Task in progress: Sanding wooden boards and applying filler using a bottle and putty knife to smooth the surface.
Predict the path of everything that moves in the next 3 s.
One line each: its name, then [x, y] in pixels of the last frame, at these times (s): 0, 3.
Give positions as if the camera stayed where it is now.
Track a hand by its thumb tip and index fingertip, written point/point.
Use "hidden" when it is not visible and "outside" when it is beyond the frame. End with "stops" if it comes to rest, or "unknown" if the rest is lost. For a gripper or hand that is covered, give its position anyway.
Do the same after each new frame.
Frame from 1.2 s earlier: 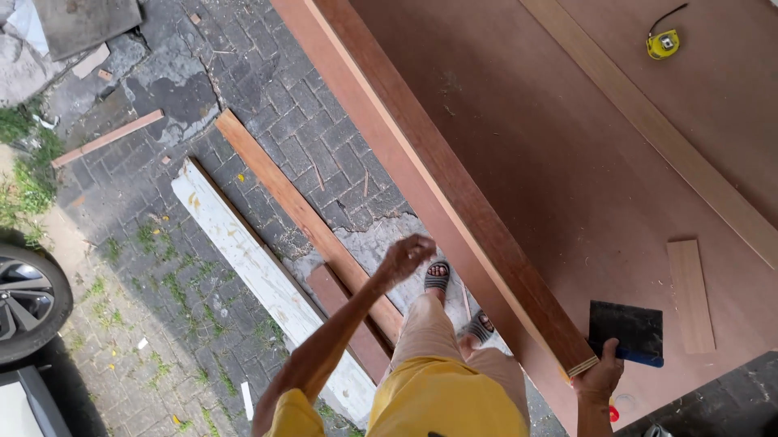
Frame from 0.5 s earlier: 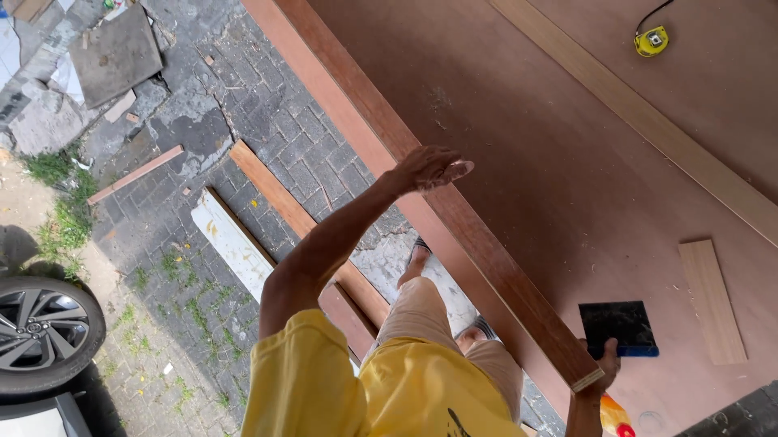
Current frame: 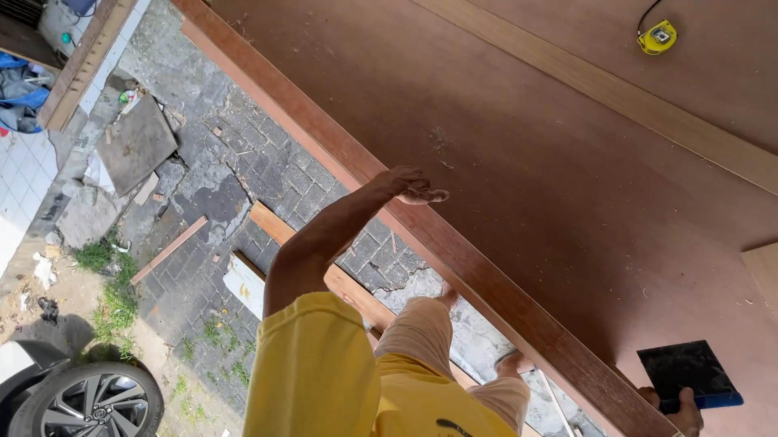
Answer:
putty knife with blue handle: [689, 375] [562, 413]
wide veneered wooden board: [419, 218] [454, 168]
left hand: [449, 196]/[412, 195] [520, 162]/[516, 155]
right hand: [671, 392]/[686, 399] [552, 415]/[547, 410]

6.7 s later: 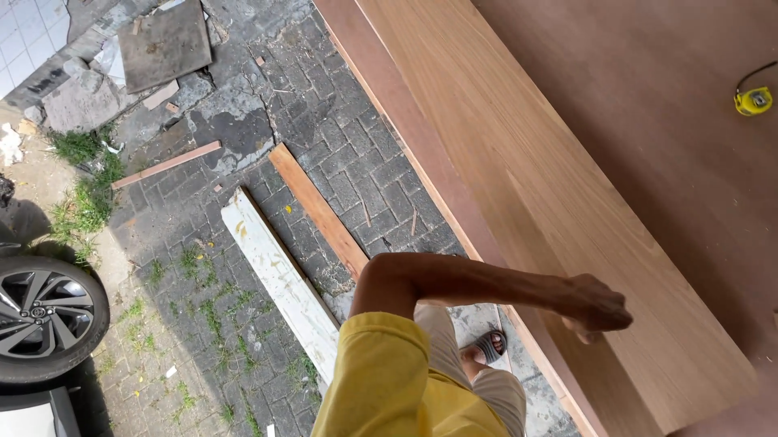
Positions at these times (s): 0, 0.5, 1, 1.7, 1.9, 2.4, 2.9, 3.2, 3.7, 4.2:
putty knife with blue handle: hidden [517, 357] [485, 349] [478, 351] [453, 362] [484, 347] [512, 347] [495, 382] outside outside
long thin veneer strip: [553, 291] [420, 172] [431, 145] [434, 166] [434, 185] [454, 214] [461, 221] [484, 229] [520, 263] [536, 274]
left hand: [591, 339]/[606, 325] [456, 227]/[461, 215] [438, 164]/[425, 147] [436, 180]/[428, 183] [434, 183]/[425, 185] [438, 191]/[439, 194] [443, 194]/[440, 199] [468, 271]/[470, 265] [538, 379]/[578, 385] [563, 400]/[588, 409]

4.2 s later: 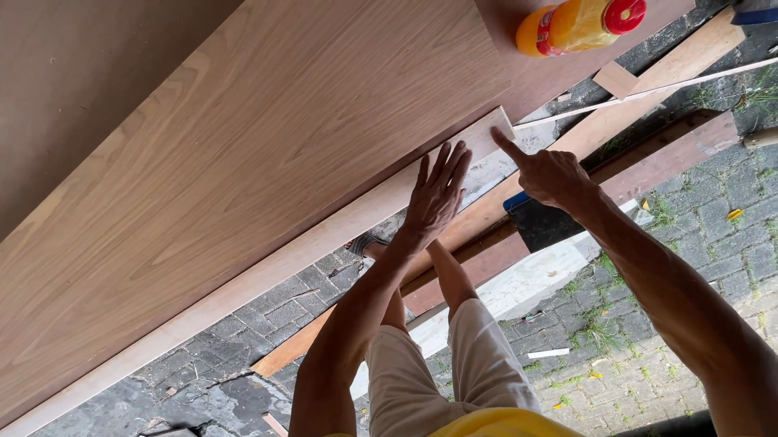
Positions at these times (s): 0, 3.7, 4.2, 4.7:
putty knife with blue handle: [542, 221] hidden [472, 173] [443, 227]
long thin veneer strip: [267, 272] [306, 424] stops
red-capped plastic bottle of amber glue: [575, 27] [336, 282] [342, 295] [338, 296]
left hand: [460, 184]/[468, 158] [350, 268]/[336, 264] [358, 281]/[345, 279] [352, 293]/[332, 282]
right hand: [527, 174]/[496, 131] [436, 120]/[425, 131] [469, 159]/[465, 156] [447, 230]/[447, 220]

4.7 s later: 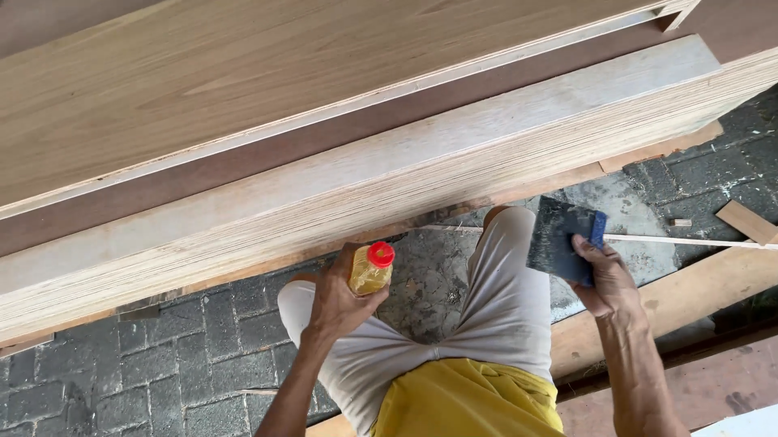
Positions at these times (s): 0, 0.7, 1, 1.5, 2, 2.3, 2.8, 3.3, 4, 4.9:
putty knife with blue handle: [565, 240] [516, 172] [516, 206] [464, 234] [420, 230] [409, 239] [404, 248] [400, 223] [379, 236] [370, 279]
red-capped plastic bottle of amber glue: [371, 268] [349, 219] [348, 214] [318, 253] [252, 253] [292, 247] [352, 278] [246, 271] [232, 277] [225, 252]
left hand: [389, 288]/[368, 252] [358, 244]/[343, 210] [356, 240]/[347, 204] [325, 271]/[320, 238] [264, 243]/[275, 230] [307, 277]/[300, 240] [352, 317]/[360, 263] [255, 271]/[266, 252] [243, 268]/[258, 260] [260, 276]/[242, 235]
right hand: [575, 241]/[573, 231] [527, 180]/[524, 171] [528, 210]/[528, 215] [464, 235]/[467, 213] [425, 228]/[426, 213] [417, 237]/[417, 224] [404, 248]/[403, 232] [404, 234]/[407, 223] [392, 247]/[388, 247] [387, 285]/[369, 275]

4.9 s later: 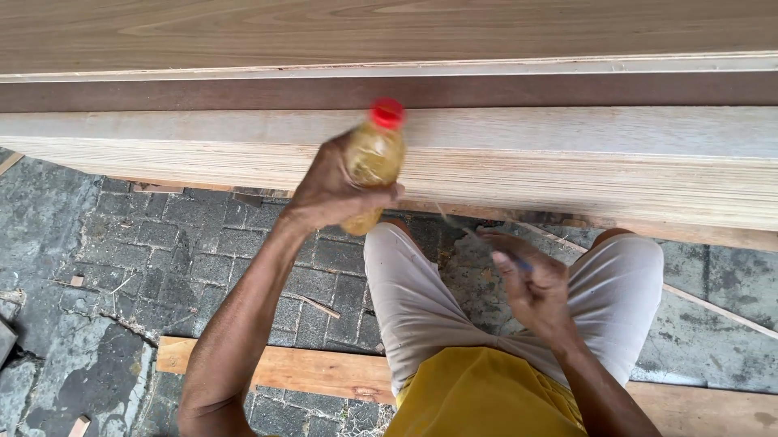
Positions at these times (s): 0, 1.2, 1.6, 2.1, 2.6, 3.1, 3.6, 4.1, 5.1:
putty knife with blue handle: [486, 243] [637, 172] [591, 138] [596, 133] [593, 130] [678, 142] [679, 125] [770, 158] outside
red-capped plastic bottle of amber glue: [372, 164] outside stops
left hand: [396, 197]/[392, 154] outside [442, 154]/[438, 134] [450, 150]/[458, 124] [451, 139]/[458, 121] [455, 147]/[460, 119] [460, 139]/[460, 122] [462, 137]/[463, 121] [471, 135]/[468, 116]
right hand: [500, 255]/[487, 239] [646, 191]/[647, 164] [611, 157]/[594, 142] [613, 152]/[597, 132] [614, 145]/[594, 135] [735, 171]/[686, 129] [699, 141]/[675, 125] outside outside

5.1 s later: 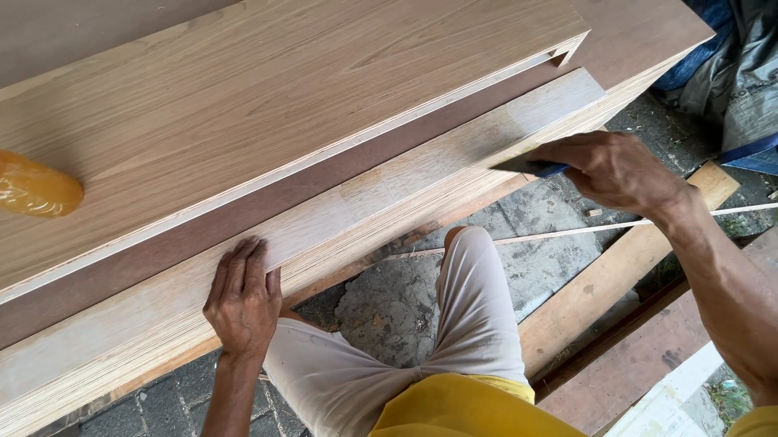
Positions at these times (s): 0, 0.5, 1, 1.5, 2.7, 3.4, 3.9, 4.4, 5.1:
putty knife with blue handle: [530, 165] [534, 116] [551, 144] [581, 101] [636, 135] [392, 278] [299, 222] [281, 239] [308, 289]
left hand: [277, 258]/[263, 240] [267, 255]/[264, 242] [273, 254]/[264, 239] [278, 256]/[266, 237] [277, 253]/[264, 236] [180, 324]/[144, 304] [144, 325]/[120, 312] [139, 324]/[122, 313] [137, 323]/[119, 313]
right hand: [557, 168]/[530, 154] [559, 120]/[533, 106] [578, 144]/[552, 132] [601, 109]/[580, 92] [665, 133]/[632, 134] [421, 280]/[388, 263] [324, 225]/[294, 213] [306, 244]/[283, 234] [343, 284]/[317, 281]

